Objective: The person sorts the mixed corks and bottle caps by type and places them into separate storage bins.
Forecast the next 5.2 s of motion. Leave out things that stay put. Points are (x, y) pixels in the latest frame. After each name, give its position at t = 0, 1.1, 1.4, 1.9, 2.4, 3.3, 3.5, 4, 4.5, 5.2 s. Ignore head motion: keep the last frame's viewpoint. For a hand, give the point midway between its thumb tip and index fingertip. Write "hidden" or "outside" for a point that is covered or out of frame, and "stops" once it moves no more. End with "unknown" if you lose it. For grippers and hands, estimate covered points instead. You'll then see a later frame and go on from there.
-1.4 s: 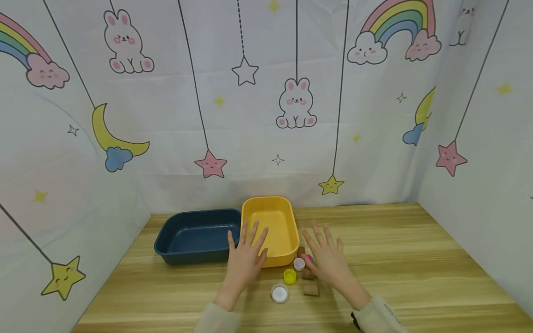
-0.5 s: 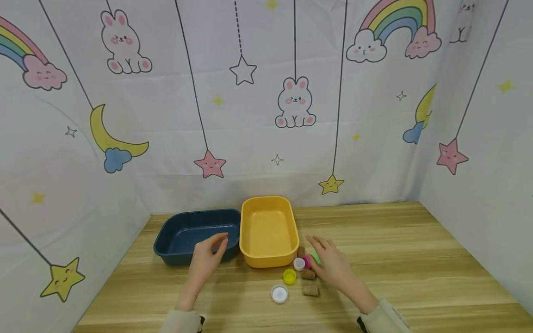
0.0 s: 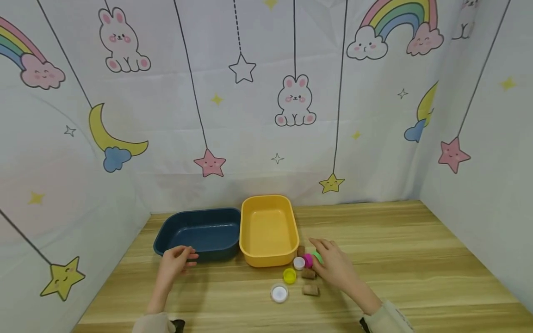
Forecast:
dark brown cork: (308, 274) (308, 274) (308, 274) (308, 274) (308, 274) (306, 274) (306, 270) (301, 257) (287, 233) (275, 222)
left hand: (191, 246) (158, 252) stops
right hand: (304, 245) (307, 252) (306, 256) (305, 264) (301, 270) (304, 271) (302, 269) (297, 255) (284, 233) (272, 222)

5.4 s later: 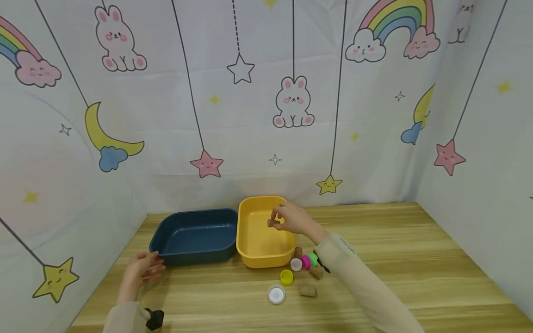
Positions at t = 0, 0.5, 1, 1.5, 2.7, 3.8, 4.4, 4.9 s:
dark brown cork: (272, 223) (273, 251) (273, 251) hidden hidden hidden hidden hidden
large white bottle cap: (277, 295) (277, 295) (277, 295) (277, 295) (276, 294) (276, 294) (272, 286) (268, 261)
right hand: (269, 223) (271, 225) (283, 236) (279, 267) (271, 293) (271, 293) (267, 284) (263, 260)

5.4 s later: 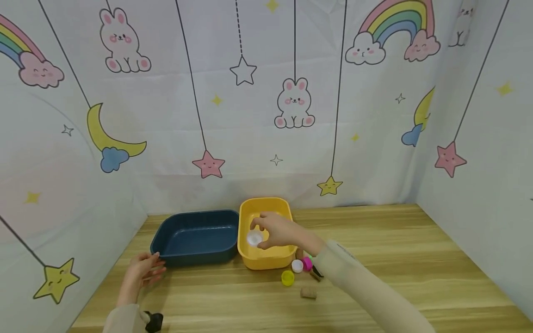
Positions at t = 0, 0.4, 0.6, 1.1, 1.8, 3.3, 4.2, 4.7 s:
large white bottle cap: (254, 239) (240, 218) (236, 213) (224, 210) (225, 245) stops
right hand: (250, 237) (237, 219) (232, 214) (221, 211) (219, 217) (254, 244) (290, 265) (298, 280)

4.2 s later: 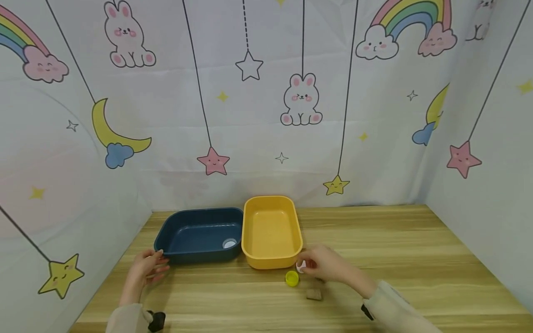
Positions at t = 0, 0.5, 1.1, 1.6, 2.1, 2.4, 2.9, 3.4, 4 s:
light tan cork: (314, 293) (314, 293) (313, 293) (312, 294) (313, 295) (314, 296) (314, 290) (314, 279) (308, 260)
right hand: (294, 266) (303, 281) (311, 290) (312, 292) (312, 292) (313, 292) (312, 287) (312, 278) (305, 259)

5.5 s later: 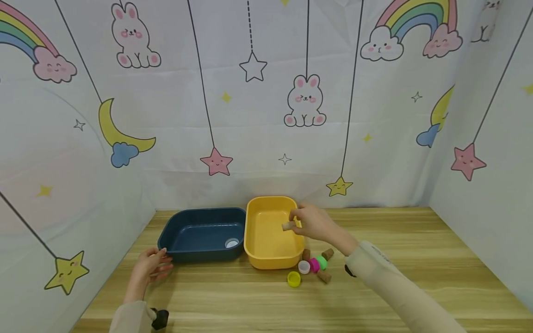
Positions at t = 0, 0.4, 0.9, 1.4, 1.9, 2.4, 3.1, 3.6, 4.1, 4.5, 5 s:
light tan cork: (289, 226) (288, 228) (290, 240) stops
right hand: (286, 225) (283, 227) (284, 228) (285, 232) (290, 236) (292, 246) (292, 267) (290, 274) (288, 275) stops

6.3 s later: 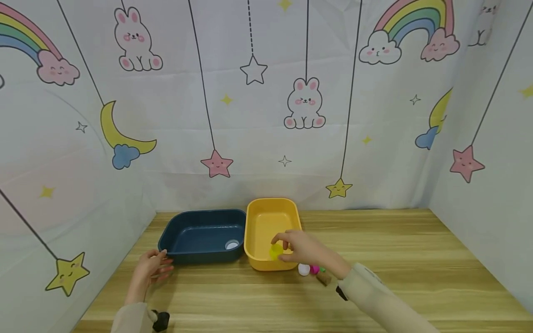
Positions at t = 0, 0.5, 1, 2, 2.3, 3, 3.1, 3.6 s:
yellow bottle cap: (277, 252) (266, 238) (254, 224) (233, 212) (232, 241) stops
right hand: (271, 250) (261, 237) (249, 225) (229, 212) (228, 214) (233, 219) (235, 219) (246, 224)

